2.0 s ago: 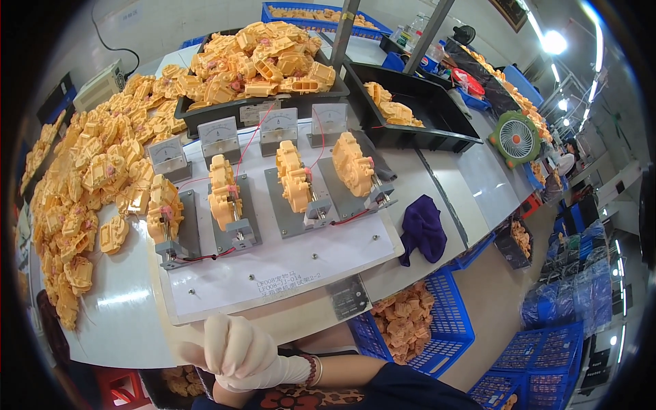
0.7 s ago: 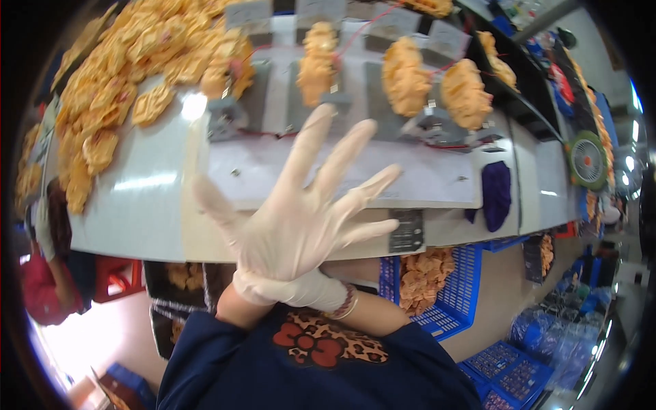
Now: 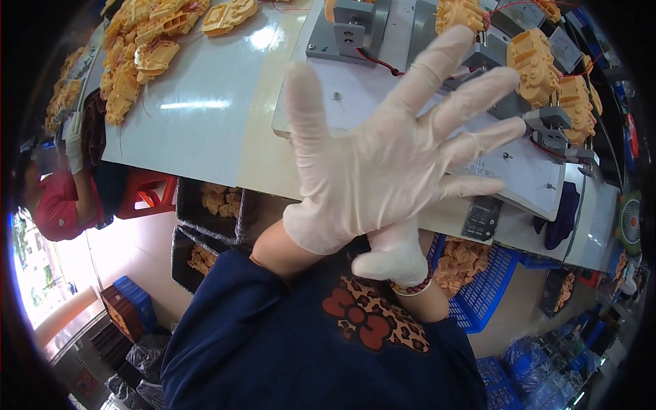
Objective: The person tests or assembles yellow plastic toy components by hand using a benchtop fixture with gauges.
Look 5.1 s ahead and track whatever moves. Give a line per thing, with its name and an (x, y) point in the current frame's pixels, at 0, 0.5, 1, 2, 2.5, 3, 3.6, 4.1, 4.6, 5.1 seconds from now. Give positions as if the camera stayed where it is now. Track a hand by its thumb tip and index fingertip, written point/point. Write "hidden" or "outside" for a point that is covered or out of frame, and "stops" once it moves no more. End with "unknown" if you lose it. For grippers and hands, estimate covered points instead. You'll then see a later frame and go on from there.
left hand: (275, 87)/(457, 40) (356, 121)/(339, 130) (325, 91)/(327, 81) (314, 99)/(320, 93) (308, 87)/(312, 86) (306, 90)/(314, 85) (313, 95)/(322, 89) stops
right hand: (336, 264)/(330, 161) (520, 185)/(498, 222) (541, 174)/(548, 176) (551, 184)/(547, 185) (550, 178)/(547, 181) (548, 180)/(547, 184) (548, 184)/(547, 186) (543, 185)/(546, 185) (545, 188)/(547, 187) (546, 190)/(550, 187)

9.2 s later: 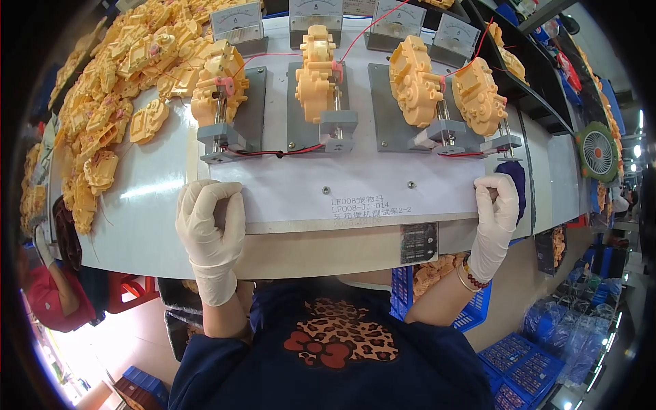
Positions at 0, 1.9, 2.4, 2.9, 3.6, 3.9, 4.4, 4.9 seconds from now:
left hand: (232, 197)/(233, 190) (233, 196)/(234, 191) (233, 196)/(234, 192) (233, 196)/(234, 192) (233, 194)/(232, 184) (284, 198)/(283, 180) (328, 193)/(318, 176) (255, 190)/(248, 177)
right hand: (477, 186)/(480, 184) (476, 186)/(479, 185) (477, 186)/(479, 185) (477, 186)/(479, 185) (476, 186)/(478, 184) (475, 185)/(480, 176) (403, 187)/(412, 176) (423, 190)/(430, 179)

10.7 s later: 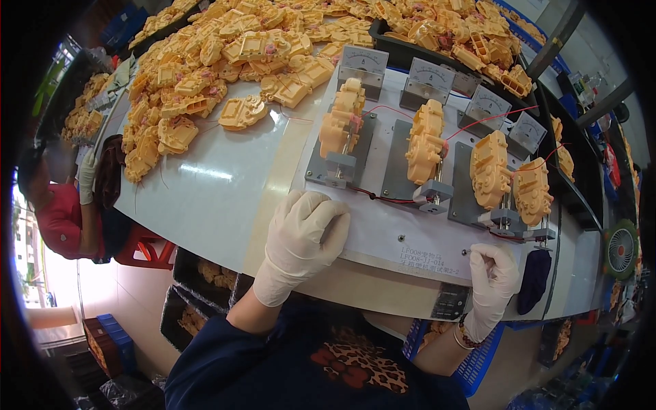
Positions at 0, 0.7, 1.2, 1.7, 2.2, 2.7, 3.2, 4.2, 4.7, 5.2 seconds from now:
left hand: (338, 216)/(342, 211) (326, 214)/(330, 211) (324, 214)/(328, 211) (325, 214)/(328, 212) (325, 213)/(328, 211) (337, 213)/(334, 214) (337, 216)/(332, 215) (405, 249)/(404, 237) (344, 213)/(340, 211) (325, 223)/(326, 214)
right hand: (470, 255)/(476, 250) (468, 255)/(474, 247) (467, 254)/(471, 247) (466, 255)/(470, 249) (466, 253)/(470, 247) (474, 250)/(475, 245) (477, 250)/(478, 248) (520, 262)/(524, 259) (517, 276)/(514, 266) (460, 252)/(466, 244)

